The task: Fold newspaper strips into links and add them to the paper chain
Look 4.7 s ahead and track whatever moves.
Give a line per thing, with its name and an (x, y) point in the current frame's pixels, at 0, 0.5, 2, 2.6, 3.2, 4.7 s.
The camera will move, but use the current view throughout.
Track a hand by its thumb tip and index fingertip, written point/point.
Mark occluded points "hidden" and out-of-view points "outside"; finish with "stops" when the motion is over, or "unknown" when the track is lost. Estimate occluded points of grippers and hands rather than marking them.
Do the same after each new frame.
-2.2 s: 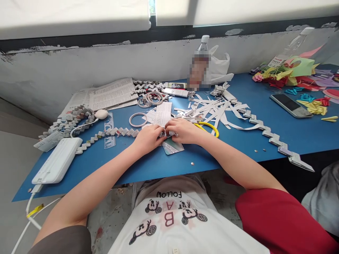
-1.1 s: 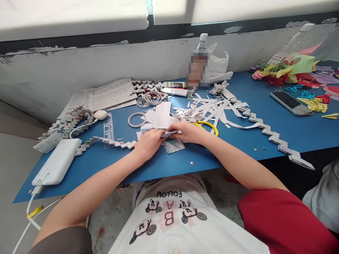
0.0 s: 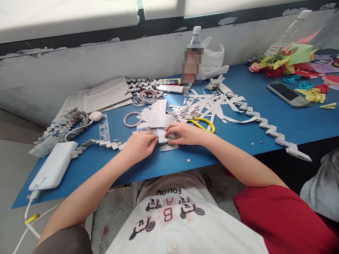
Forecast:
zigzag newspaper chain: (113, 145) (106, 145) hidden (103, 166) stops
thin white tape roll: (132, 119) (132, 119) (132, 119) (136, 117) (155, 125) (149, 129)
left hand: (158, 140)/(159, 141) (142, 145)/(148, 140) unknown
right hand: (168, 144)/(166, 140) (165, 146)/(167, 140) (149, 125)/(146, 125) (142, 115)/(147, 119) (164, 110)/(160, 122) (159, 128)/(153, 123)

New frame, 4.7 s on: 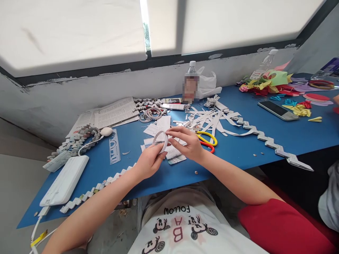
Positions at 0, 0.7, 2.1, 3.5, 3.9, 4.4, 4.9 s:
thin white tape roll: (160, 142) (157, 141) (157, 140) (134, 144) stops
left hand: (166, 152)/(169, 148) (165, 150)/(167, 150) (158, 143)/(160, 151) (175, 168)/(177, 164) (175, 165)/(179, 165) unknown
right hand: (170, 140)/(164, 136) (167, 142)/(165, 138) (174, 145)/(171, 146) (180, 158)/(183, 157) (183, 157)/(185, 155) (183, 153)/(183, 155) (179, 158)/(178, 160)

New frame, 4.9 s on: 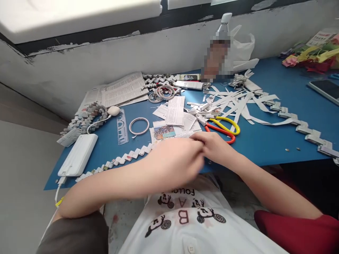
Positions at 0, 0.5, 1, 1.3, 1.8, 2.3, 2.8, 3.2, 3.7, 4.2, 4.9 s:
small folded newspaper strip: (185, 145) (181, 146) (184, 145) (185, 144) (184, 143) (185, 144) (188, 142) (189, 142) (190, 141) (188, 141) (187, 136)
left hand: (187, 173)/(189, 175) (180, 151)/(179, 158) (182, 143)/(187, 148) (181, 144)/(185, 146) (181, 145)/(185, 148) (183, 147)/(185, 148) (183, 147)/(184, 148) (185, 152)/(186, 157) (183, 143)/(185, 141) (180, 143)/(184, 143) (183, 137)/(178, 141)
right hand: (190, 144)/(188, 146) (184, 151)/(185, 151) (187, 147)/(182, 147) (189, 145)/(182, 147) (186, 144)/(184, 147) (187, 144)/(186, 148) (197, 139)/(198, 141) (225, 104)/(225, 103) (198, 145)/(195, 140) (197, 142)/(195, 143) (195, 134)/(195, 135)

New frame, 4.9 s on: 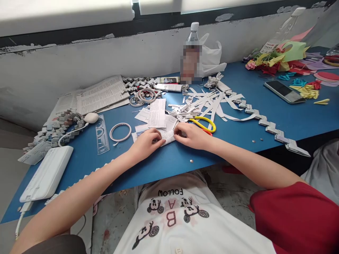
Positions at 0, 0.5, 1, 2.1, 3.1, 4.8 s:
zigzag newspaper chain: (101, 168) (101, 168) (101, 168) (93, 166) (85, 126) outside
small folded newspaper strip: (169, 140) (168, 140) (163, 141) (184, 138) stops
small printed newspaper piece: hidden hidden hidden (164, 109) (154, 110) (164, 124)
left hand: (166, 141)/(161, 146) (165, 142)/(159, 139) (162, 141)/(160, 139) (139, 144)/(140, 138) (104, 111)/(101, 103) (46, 121)/(22, 119)
right hand: (176, 137)/(177, 138) (174, 135)/(173, 136) (168, 150)/(163, 145) (165, 106)/(167, 106) (151, 113)/(151, 104) (149, 129)/(147, 123)

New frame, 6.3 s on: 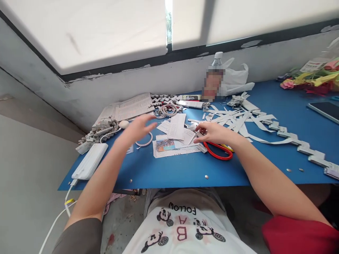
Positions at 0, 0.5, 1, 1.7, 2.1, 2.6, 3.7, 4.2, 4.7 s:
small folded newspaper strip: (202, 147) (200, 138) (205, 110) (204, 112) hidden hidden hidden hidden hidden
newspaper sheet with colour picture: (173, 147) (173, 147) (173, 147) (173, 147) (173, 147) (173, 147) (173, 145) (174, 150) (175, 154)
left hand: (156, 124)/(157, 118) (171, 134)/(173, 135) (169, 132)/(169, 132) (171, 135)/(171, 136) (170, 133)/(171, 134) (172, 130)/(172, 130) (176, 137)/(174, 139) (173, 145)/(172, 147) (171, 150)/(172, 150)
right hand: (193, 142)/(195, 133) (198, 144)/(194, 139) (205, 119)/(202, 111) (202, 111)/(198, 113) (202, 108)/(201, 107) (180, 136)/(175, 131) (179, 151)/(177, 142) (179, 147)/(180, 146) (179, 150)/(178, 149)

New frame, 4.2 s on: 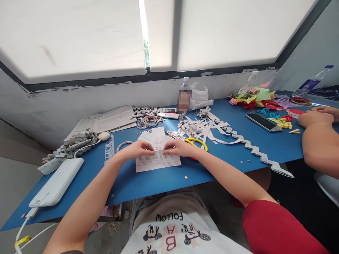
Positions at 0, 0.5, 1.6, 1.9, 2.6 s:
left hand: (156, 153)/(155, 156) (155, 158)/(156, 159) (138, 166)/(147, 161) (150, 160)/(145, 165) (155, 157)/(155, 156)
right hand: (162, 154)/(163, 154) (162, 158)/(162, 157) (175, 160)/(172, 161) (167, 157)/(172, 159) (187, 151)/(201, 201)

